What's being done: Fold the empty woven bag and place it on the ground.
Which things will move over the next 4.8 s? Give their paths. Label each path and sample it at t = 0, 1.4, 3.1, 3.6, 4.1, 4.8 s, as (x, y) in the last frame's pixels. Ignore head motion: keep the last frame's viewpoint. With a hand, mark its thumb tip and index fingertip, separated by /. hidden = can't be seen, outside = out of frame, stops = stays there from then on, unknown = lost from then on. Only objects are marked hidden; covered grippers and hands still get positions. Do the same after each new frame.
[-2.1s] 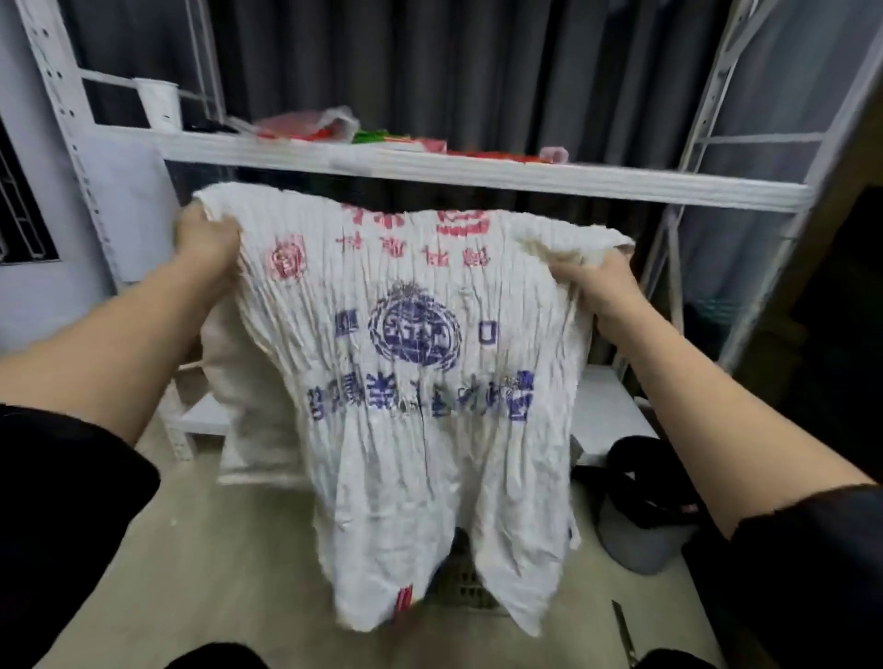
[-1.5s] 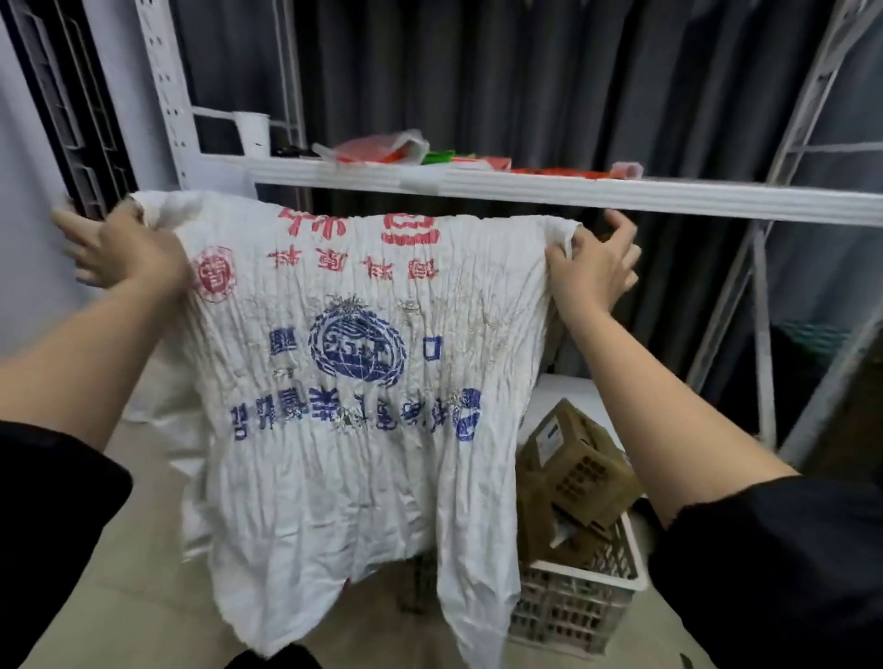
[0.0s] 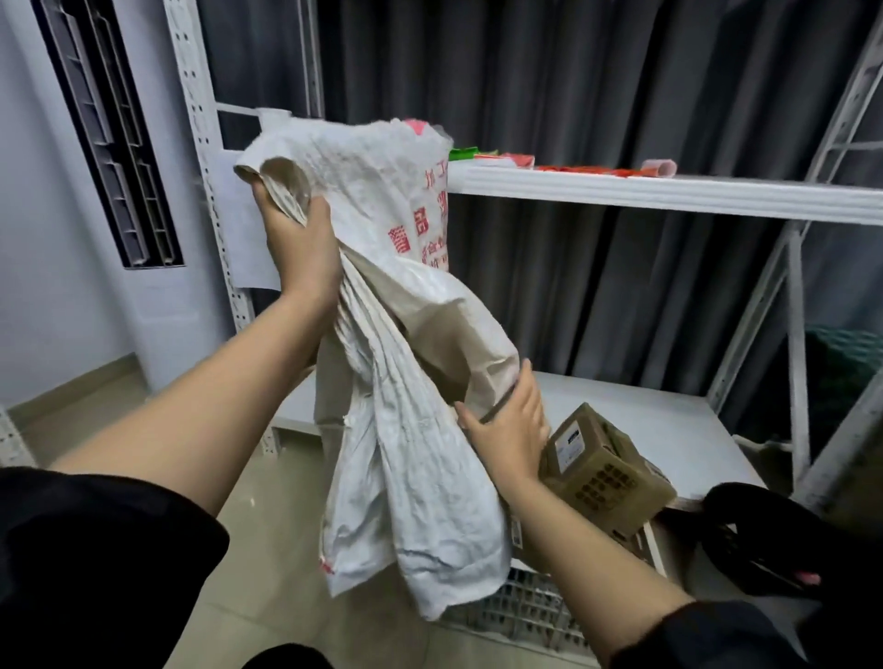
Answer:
white printed woven bag: (393, 352) (360, 394) (559, 378) (613, 416) (590, 405) (469, 364)
left hand: (316, 203)/(259, 178) (293, 237)/(289, 233) (487, 358)/(436, 256) (538, 432)/(506, 295) (516, 394)/(509, 383) (440, 302)/(461, 283)
right hand: (459, 399)/(528, 361) (426, 456)/(432, 453) (706, 212)/(667, 210) unknown

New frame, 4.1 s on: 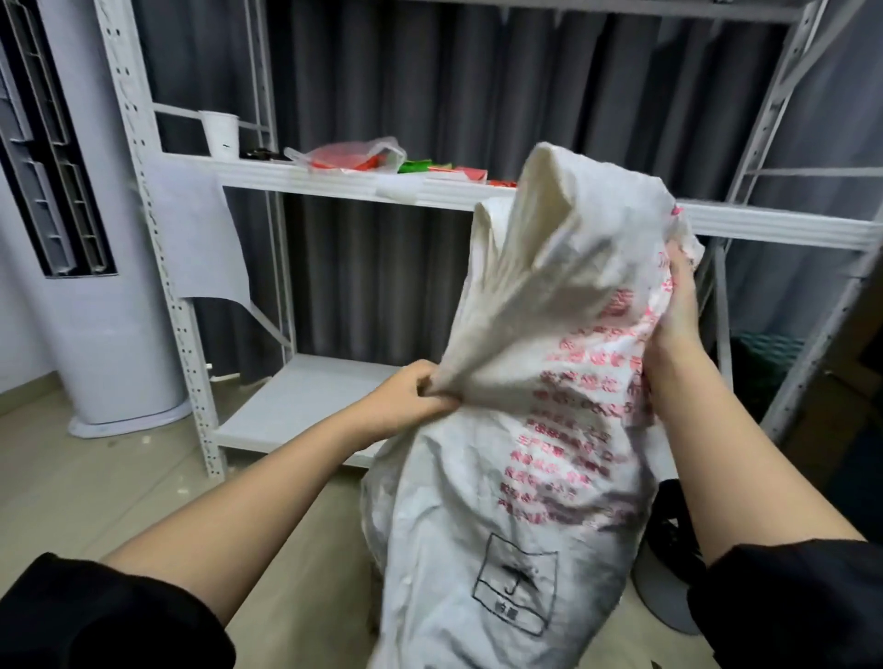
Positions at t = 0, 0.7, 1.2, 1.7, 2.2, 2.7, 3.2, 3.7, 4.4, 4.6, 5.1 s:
white printed woven bag: (538, 414) (420, 378) (499, 390) (491, 380) (483, 428) (405, 443) (443, 394) (463, 480) (438, 423) (443, 438) (453, 458)
left hand: (468, 406)/(461, 395) (391, 315)/(412, 296) (356, 383)/(355, 352) (387, 410)/(396, 325) (419, 412)/(419, 314) (399, 376)/(389, 378) (367, 342)/(374, 347) (358, 365)/(369, 327) (349, 370)/(345, 371) (359, 352)/(347, 351) (325, 322)/(334, 325)
right hand: (653, 239)/(626, 248) (490, 320)/(498, 231) (548, 348)/(539, 338) (564, 359)/(564, 344) (496, 357)/(516, 345) (553, 274)/(545, 234) (527, 368)/(509, 380) (556, 400)/(540, 378) (537, 380)/(537, 382) (555, 361)/(560, 369) (568, 349)/(577, 353)

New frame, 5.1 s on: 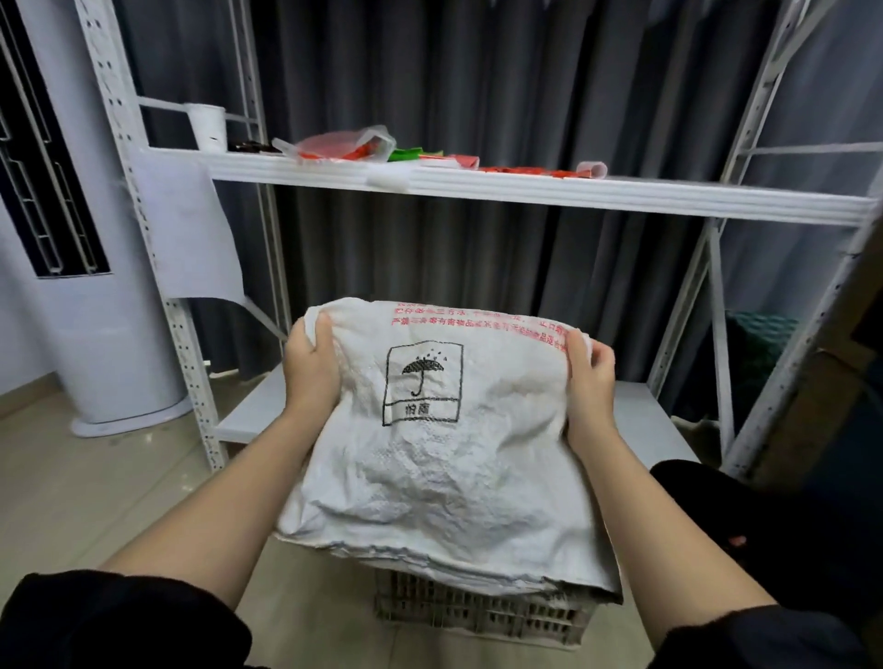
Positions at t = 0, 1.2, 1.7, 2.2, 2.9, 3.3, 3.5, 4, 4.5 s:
white printed woven bag: (448, 441) (362, 403) (249, 476) (262, 544) (300, 550) (281, 543) (284, 534) (286, 519) (286, 519)
left hand: (318, 311)/(326, 314) (286, 438)/(279, 442) (144, 474)/(146, 439) (254, 543)/(253, 554) (296, 596)/(277, 596) (263, 624)/(258, 587) (291, 561)/(288, 552) (327, 482)/(325, 491) (516, 478)/(508, 481)
right hand: (560, 330)/(569, 334) (404, 359)/(401, 353) (318, 446)/(327, 422) (292, 516)/(297, 496) (308, 610)/(312, 581) (288, 593)/(296, 567) (294, 573)/(299, 561) (331, 495)/(334, 501) (538, 485)/(541, 488)

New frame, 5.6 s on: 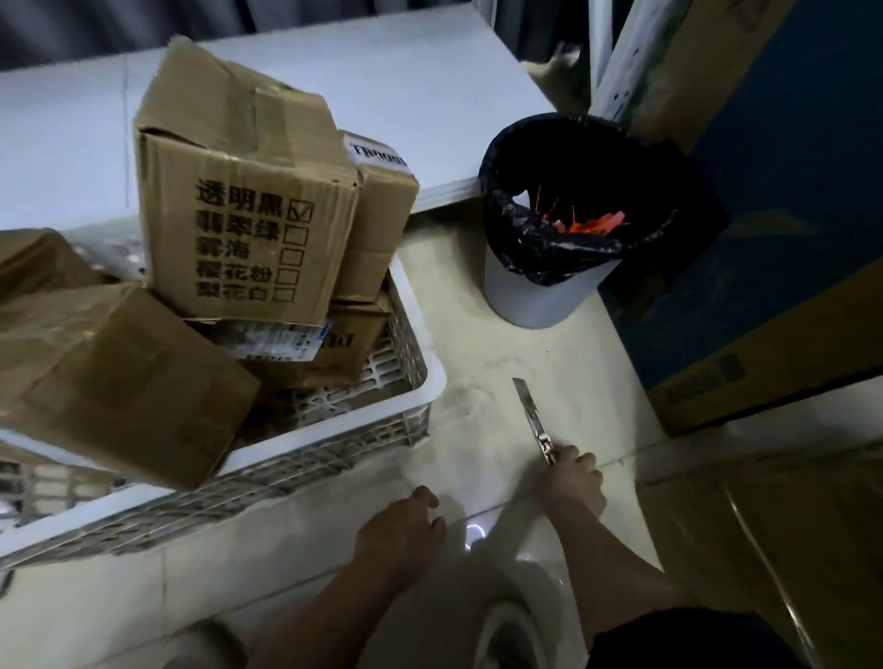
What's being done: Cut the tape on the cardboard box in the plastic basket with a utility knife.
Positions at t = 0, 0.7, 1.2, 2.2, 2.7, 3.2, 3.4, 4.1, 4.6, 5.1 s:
metal utility knife: (539, 432) (540, 441) (597, 274) hidden hidden hidden hidden hidden hidden hidden
left hand: (444, 507)/(438, 489) (447, 513)/(443, 495) (423, 509)/(404, 504) unknown
right hand: (559, 465)/(566, 457) (549, 475)/(557, 486) (603, 337)/(628, 369) unknown

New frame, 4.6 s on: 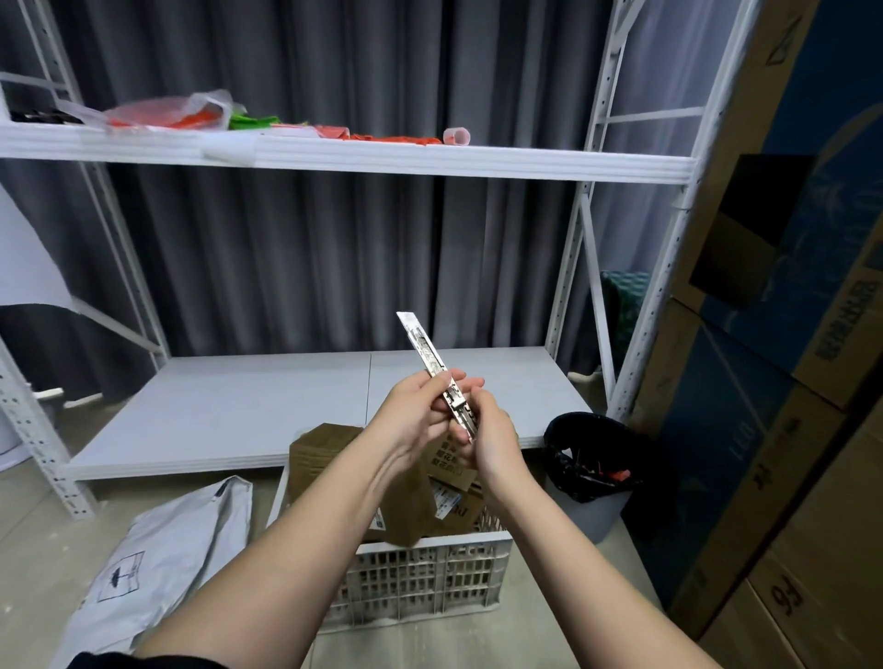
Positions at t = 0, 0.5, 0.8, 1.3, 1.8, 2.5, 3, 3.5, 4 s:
metal utility knife: (440, 377) (443, 386) (441, 391) (458, 381) (482, 378) (538, 415) (523, 427) (501, 423) (497, 417)
left hand: (451, 373)/(465, 378) (465, 417)/(468, 389) (459, 402)/(464, 386) (460, 367)/(479, 374) (479, 371)/(503, 374) (529, 428)/(538, 425) (513, 413)/(510, 395) (505, 406)/(497, 387) (503, 408)/(493, 388)
right hand: (470, 385)/(441, 408) (456, 391)/(433, 401) (447, 420)/(425, 402) (463, 420)/(447, 424) (486, 415)/(469, 418) (537, 426)/(532, 430) (524, 431)/(523, 440) (505, 439)/(504, 442) (511, 433)/(503, 433)

